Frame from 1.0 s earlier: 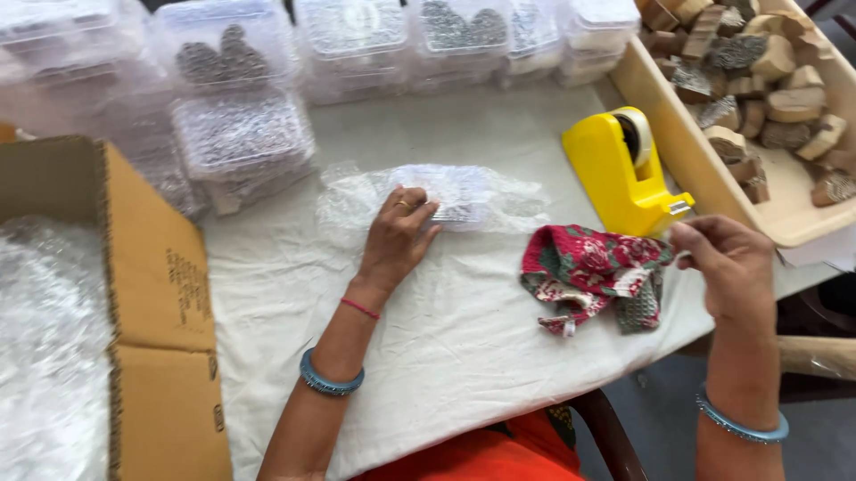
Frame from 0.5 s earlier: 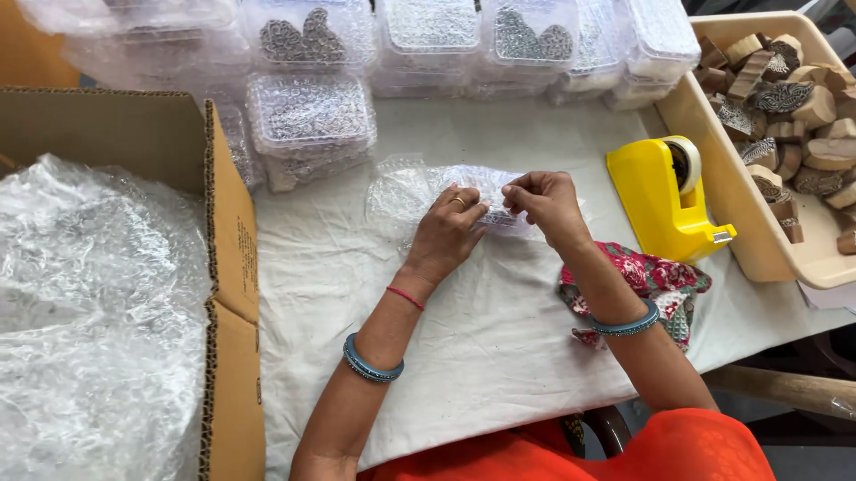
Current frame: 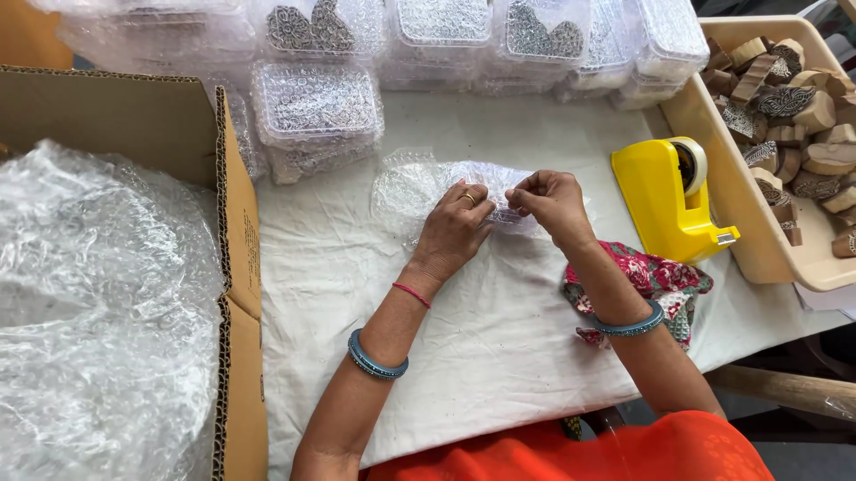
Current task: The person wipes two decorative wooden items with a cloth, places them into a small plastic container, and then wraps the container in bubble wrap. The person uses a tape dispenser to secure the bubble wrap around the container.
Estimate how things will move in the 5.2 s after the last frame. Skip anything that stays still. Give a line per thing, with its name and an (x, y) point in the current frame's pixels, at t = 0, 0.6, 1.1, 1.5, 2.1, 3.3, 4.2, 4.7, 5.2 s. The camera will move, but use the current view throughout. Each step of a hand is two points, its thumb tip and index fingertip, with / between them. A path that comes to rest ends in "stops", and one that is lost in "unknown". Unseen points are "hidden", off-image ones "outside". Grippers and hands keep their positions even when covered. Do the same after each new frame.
bubble wrap around a small plastic container: (468, 198) (470, 200) (496, 199) (486, 197) (488, 199) (473, 200) (470, 197) (459, 200) (459, 202)
left hand: (493, 230)/(494, 205) (498, 239)/(501, 190) (522, 217)/(524, 192) (539, 231)/(544, 188) (535, 231)/(543, 190) (537, 227)/(547, 202) (537, 226)/(526, 195) (512, 198)/(513, 158) (518, 197)/(500, 182)
right hand: (509, 191)/(516, 193) (513, 207)/(529, 212) (575, 203)/(576, 191) (591, 205)/(583, 191) (585, 241)/(579, 236) (552, 227)/(546, 208) (548, 194)/(559, 190) (541, 176)/(525, 182) (537, 191)/(525, 178)

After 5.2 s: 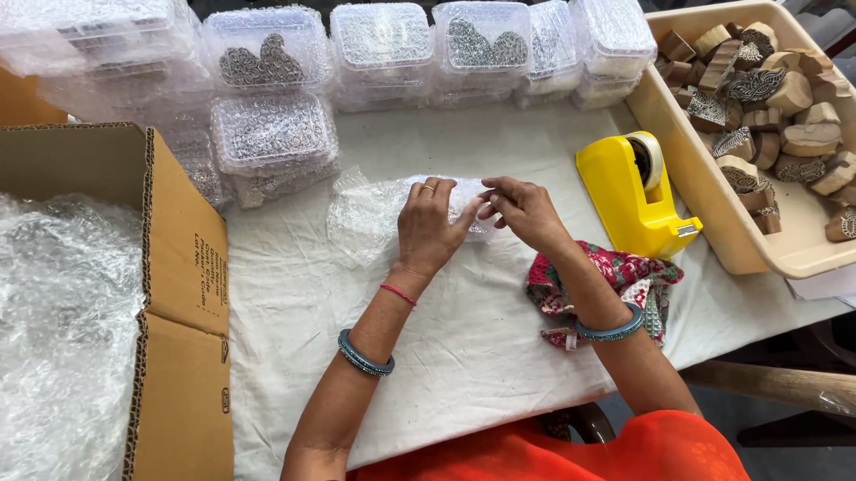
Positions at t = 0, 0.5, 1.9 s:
left hand: (472, 203)/(454, 190) (455, 204)/(450, 203) (463, 238)/(454, 207)
right hand: (494, 195)/(482, 183) (489, 213)/(480, 195) (465, 214)/(461, 194)

